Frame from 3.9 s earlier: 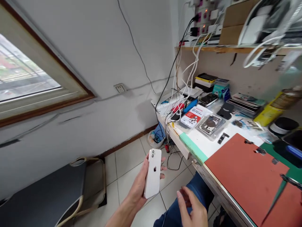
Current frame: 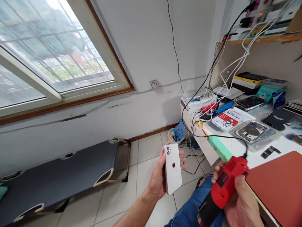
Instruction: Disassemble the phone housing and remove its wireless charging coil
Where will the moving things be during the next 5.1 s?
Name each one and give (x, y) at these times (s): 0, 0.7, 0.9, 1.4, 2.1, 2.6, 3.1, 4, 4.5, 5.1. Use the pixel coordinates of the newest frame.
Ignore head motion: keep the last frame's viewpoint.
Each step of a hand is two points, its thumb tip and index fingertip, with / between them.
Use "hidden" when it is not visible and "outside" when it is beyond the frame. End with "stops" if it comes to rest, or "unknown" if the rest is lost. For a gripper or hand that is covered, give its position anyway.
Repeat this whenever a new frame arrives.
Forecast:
white phone housing: (173, 168) (179, 173) (182, 172) (179, 173) (179, 177) (178, 175) (181, 176) (182, 177) (183, 177) (184, 178)
red and black heat gun: (223, 189) (233, 183) (239, 179) (237, 174) (233, 177) (233, 179) (234, 177) (242, 184) (243, 183) (247, 184)
left hand: (165, 151)/(169, 142) (172, 156)/(172, 146) (182, 159)/(175, 144) (183, 163)/(173, 142) (178, 161)/(172, 143) (174, 155)/(171, 142) (177, 155)/(172, 142) (179, 155)/(172, 141) (180, 155)/(173, 141) (181, 156)/(175, 142)
right hand: (236, 170)/(227, 165) (243, 173)/(244, 169) (256, 174)/(254, 172) (250, 164)/(250, 164) (248, 178)/(246, 164) (246, 173)/(243, 168) (251, 170)/(247, 165) (259, 176)/(254, 170) (265, 177)/(259, 169) (272, 179)/(265, 171)

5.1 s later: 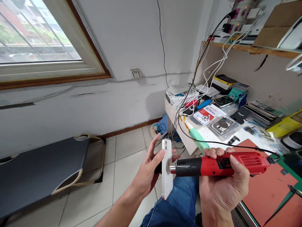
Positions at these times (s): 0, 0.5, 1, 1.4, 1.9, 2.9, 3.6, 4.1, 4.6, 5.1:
red and black heat gun: (218, 166) (217, 166) (216, 167) (218, 171) (218, 170) (214, 164) (210, 163) (215, 162) (216, 161) (209, 160)
left hand: (165, 148)/(158, 136) (165, 148)/(159, 135) (164, 147)/(157, 134) (164, 147)/(158, 134) (165, 147)/(158, 134) (166, 146)/(158, 133) (165, 147)/(156, 134) (163, 148)/(157, 136) (164, 147)/(158, 135) (160, 143)/(154, 133)
right hand: (235, 159)/(231, 154) (233, 159)/(229, 154) (232, 161)/(228, 156) (233, 163)/(229, 158) (232, 162)/(229, 158) (257, 164)/(228, 152) (264, 171)/(225, 149) (273, 173)/(228, 149) (271, 173)/(234, 150) (248, 161)/(224, 146)

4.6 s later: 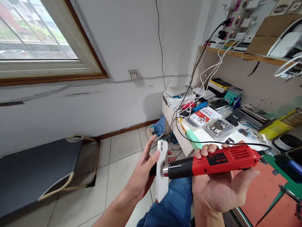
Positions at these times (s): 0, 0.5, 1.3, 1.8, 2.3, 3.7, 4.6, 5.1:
white phone housing: (162, 170) (159, 167) (141, 151) (146, 147) (150, 144) (264, 199) stops
red and black heat gun: (210, 162) (204, 161) (158, 148) (155, 141) (151, 131) hidden hidden hidden
left hand: (160, 149)/(154, 137) (156, 145)/(150, 135) (139, 147)/(133, 148) unknown
right hand: (261, 173)/(227, 151) (240, 162)/(218, 147) (157, 145)/(160, 145) unknown

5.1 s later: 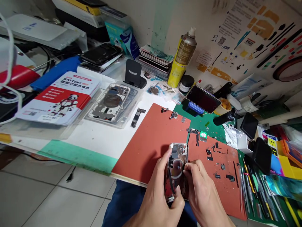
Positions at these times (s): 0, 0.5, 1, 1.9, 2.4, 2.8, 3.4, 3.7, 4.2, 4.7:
left hand: (174, 185)/(168, 153) (170, 180)/(171, 155) (169, 178)/(181, 159) (178, 186)/(171, 181) (177, 181)/(172, 178) (182, 178)/(176, 176) (180, 178)/(176, 176) (183, 177)/(177, 176) (185, 179)/(175, 176) (185, 178)/(175, 176)
right hand: (190, 176)/(182, 175) (192, 175)/(184, 173) (190, 174)/(185, 176) (190, 178)/(184, 173) (188, 177)/(179, 174) (188, 174)/(181, 167) (190, 174)/(186, 178) (191, 175)/(188, 182) stops

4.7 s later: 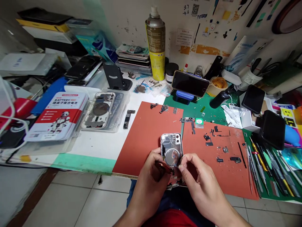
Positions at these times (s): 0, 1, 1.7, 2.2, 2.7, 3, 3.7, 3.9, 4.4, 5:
left hand: (178, 167)/(167, 167) (172, 169)/(164, 169) (173, 170)/(163, 167) (176, 170)/(162, 168) (174, 170)/(155, 171) (176, 170)/(154, 170) (178, 168)/(156, 168) (177, 169)/(155, 169) (173, 165)/(155, 168) (172, 163)/(153, 164)
right hand: (183, 165)/(182, 171) (182, 167)/(177, 174) (183, 168)/(177, 175) (183, 167)/(180, 177) (183, 166)/(176, 171) (188, 167)/(179, 173) (186, 168)/(178, 173) (187, 173)/(178, 174) (184, 169)/(175, 171) (186, 173)/(177, 174)

